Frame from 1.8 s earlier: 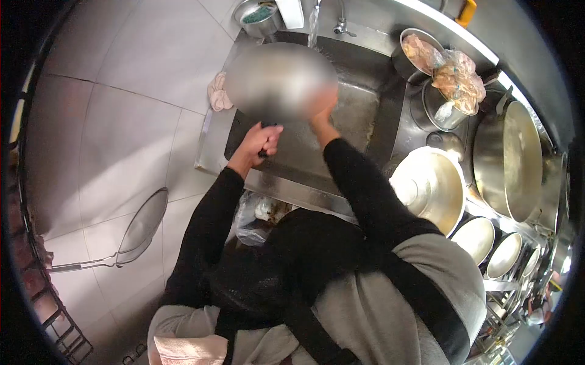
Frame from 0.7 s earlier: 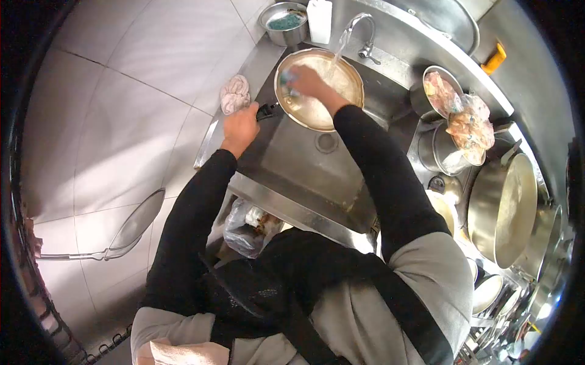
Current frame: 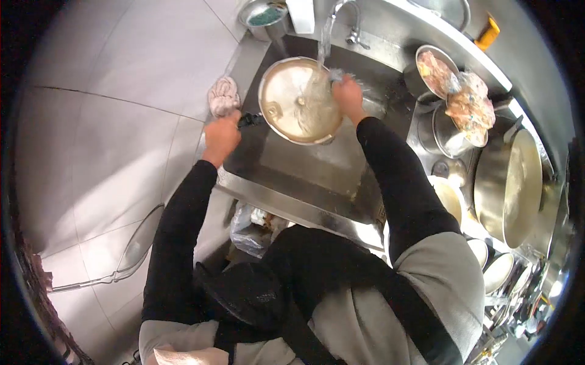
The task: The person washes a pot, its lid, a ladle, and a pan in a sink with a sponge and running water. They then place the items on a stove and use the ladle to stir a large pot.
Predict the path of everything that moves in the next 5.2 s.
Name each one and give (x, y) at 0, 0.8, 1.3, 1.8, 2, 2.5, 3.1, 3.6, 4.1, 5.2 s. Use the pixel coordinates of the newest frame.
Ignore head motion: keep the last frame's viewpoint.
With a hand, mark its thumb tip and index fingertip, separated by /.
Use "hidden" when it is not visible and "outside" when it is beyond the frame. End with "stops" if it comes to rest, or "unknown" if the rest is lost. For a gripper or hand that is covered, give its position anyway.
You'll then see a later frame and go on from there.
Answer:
pressure cooker lid with black handle: (300, 101) (292, 92) (305, 100) (292, 95) (292, 96) (293, 106) (310, 94) (311, 93) (304, 98) (268, 107)
green scouring sponge: (339, 78) (341, 92) (289, 45) (301, 51) (277, 36) (313, 66) (262, 14) stops
left hand: (233, 123)/(236, 116) (231, 116)/(234, 104) (296, 142)/(285, 148) (285, 150)/(280, 150) (287, 141)/(278, 145) (297, 143)/(287, 148) (254, 133)/(252, 127) (248, 127)/(248, 124) (295, 144)/(287, 151) (244, 207)/(239, 201)
right hand: (332, 83)/(337, 79) (341, 90)/(337, 88) (296, 53)/(293, 47) (307, 47)/(300, 40) (278, 47)/(274, 35) (314, 61)/(309, 55) (307, 16)/(296, 20) (295, 20)/(284, 28) (294, 24)/(279, 33) (349, 52)/(352, 52)

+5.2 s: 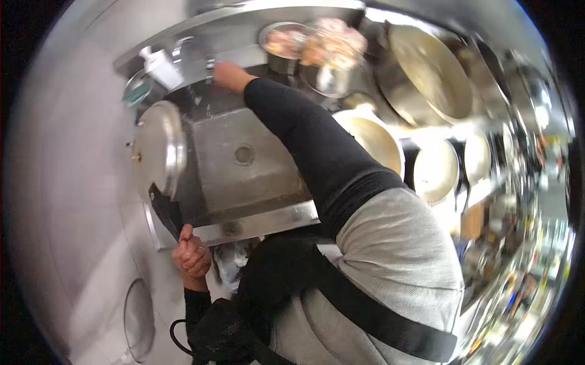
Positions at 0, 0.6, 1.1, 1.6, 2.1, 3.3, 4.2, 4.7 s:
pressure cooker lid with black handle: (160, 155) (211, 175) (304, 181) (380, 183) (378, 189) (379, 172) (369, 178) (356, 164)
small black pressure valve weight: hidden (434, 195) (432, 184) (448, 175) (406, 189) (398, 159) (377, 163) (370, 154)
left hand: (185, 239)/(182, 238) (209, 225)/(208, 232) (312, 282)/(315, 286) (371, 262)/(362, 259) (375, 257)/(369, 257) (367, 232)/(379, 227) (309, 179)/(312, 179) (307, 176)/(309, 178)
right hand: (211, 78)/(215, 76) (447, 135)/(450, 125) (434, 181)/(439, 176) (439, 164)/(441, 158) (393, 168)/(386, 158) (387, 235)/(400, 217) (385, 241)/(391, 217) (405, 154)/(388, 156)

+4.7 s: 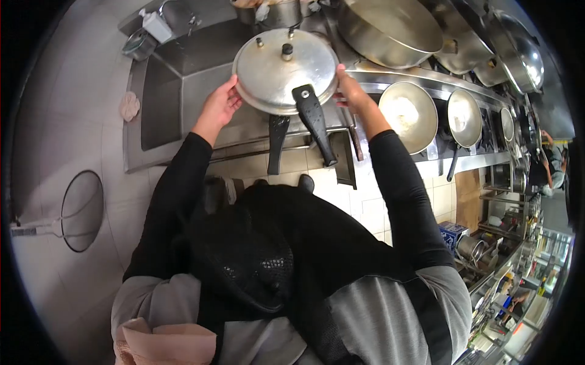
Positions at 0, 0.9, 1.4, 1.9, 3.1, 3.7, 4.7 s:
pressure cooker lid with black handle: (286, 71) (297, 69) (337, 70) (519, 164) (377, 189) hidden hidden
pressure cooker pot: (282, 113) (298, 103) (344, 115) (490, 176) (374, 195) hidden hidden
small black pressure valve weight: (287, 51) (294, 49) (339, 42) (535, 172) hidden hidden hidden
left hand: (234, 76)/(238, 81) (251, 142)/(250, 145) (253, 177)/(250, 178) (312, 177)/(309, 176) (356, 230)/(349, 226) (347, 240)/(339, 238) (339, 152)/(327, 138)
right hand: (341, 63)/(333, 77) (278, 136)/(283, 139) (326, 165)/(333, 165) (474, 234)/(476, 235) (385, 210)/(385, 210) (364, 181)/(364, 179) (436, 214)/(438, 215)

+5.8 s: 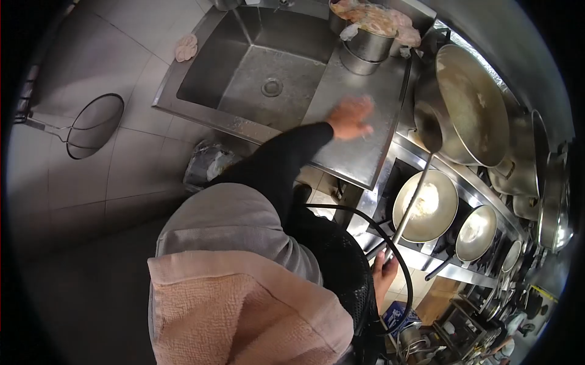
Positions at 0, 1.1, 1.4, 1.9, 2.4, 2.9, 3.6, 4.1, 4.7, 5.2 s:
long metal ladle: (416, 192) (479, 148) (473, 121) (381, 94) (279, 92) (296, 90) (303, 59) (298, 66) (211, 119) (217, 101)
left hand: (369, 125)/(369, 101) (242, 31)/(242, 32) (258, 4)/(262, 5) (246, 44)/(245, 46) (237, 77)/(235, 73) (215, 83)/(212, 76) (206, 89)/(204, 84) (205, 91)/(205, 85) (129, 128)/(129, 125) (116, 158)/(118, 156)
right hand: (382, 250)/(384, 250) (449, 238)/(459, 225) (432, 221)/(443, 214) (345, 200)/(358, 195) (284, 96)/(277, 103) (294, 93)/(290, 96) (302, 50)/(303, 50) (288, 81)/(289, 82) (234, 132)/(236, 118) (257, 137)/(258, 121)

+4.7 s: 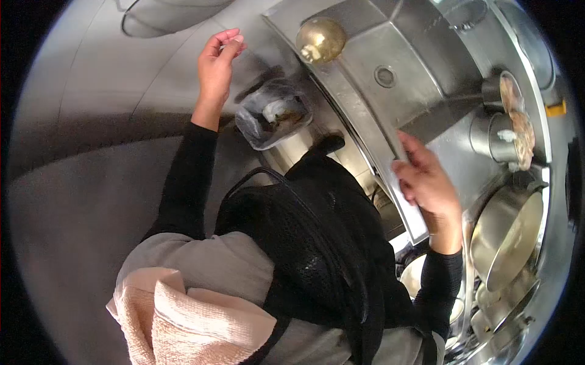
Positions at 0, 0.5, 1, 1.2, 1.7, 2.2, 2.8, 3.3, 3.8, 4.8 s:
long metal ladle: (358, 105) (364, 81) (434, 106) (431, 106) (407, 126) (406, 69) (289, 66) (380, 97) (421, 107) (364, 119)
left hand: (239, 36)/(239, 31) (195, 63)/(197, 60) (249, 40)/(249, 38) (250, 58)/(249, 56) (236, 70)/(234, 67) (225, 82)/(222, 78) (208, 118)/(210, 117) (211, 112)/(213, 112) (243, 100)/(245, 101) (219, 108)/(221, 109)
right hand: (396, 167)/(395, 140) (394, 169)/(401, 149) (463, 116)/(461, 112) (450, 108)/(450, 109) (438, 124)/(441, 123) (459, 93)/(462, 99) (359, 81)/(348, 62) (400, 158)/(395, 158) (420, 107)/(414, 109) (396, 181)/(403, 154)

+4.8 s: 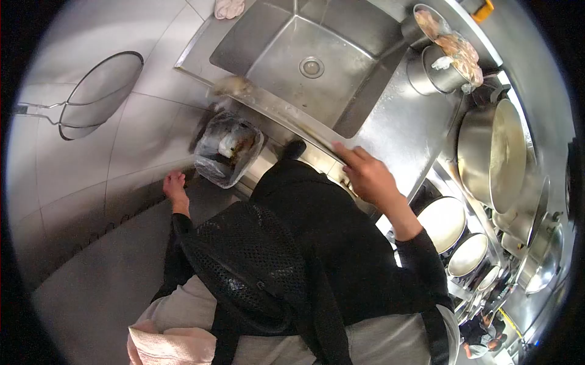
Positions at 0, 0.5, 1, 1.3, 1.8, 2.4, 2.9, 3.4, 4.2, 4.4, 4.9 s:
green scouring sponge: outside outside outside outside outside outside outside outside (347, 4) outside (343, 15)
long metal ladle: (288, 123) (326, 88) (376, 89) (374, 34) (336, 4) (350, 30) outside (330, 18) (348, 33) (355, 29) (349, 26)
left hand: (174, 167)/(176, 167) (154, 110)/(151, 103) outside outside outside outside outside outside outside outside (335, 15)/(344, 12)
right hand: (345, 164)/(339, 137) (341, 144)/(333, 126) (372, 137)/(370, 128) (377, 75)/(378, 72) (355, 25)/(348, 27) (359, 86)/(363, 74) (346, 11)/(347, 14) (324, 39)/(322, 38) (368, 91)/(369, 59) (358, 75)/(365, 50) (360, 50)/(354, 51)

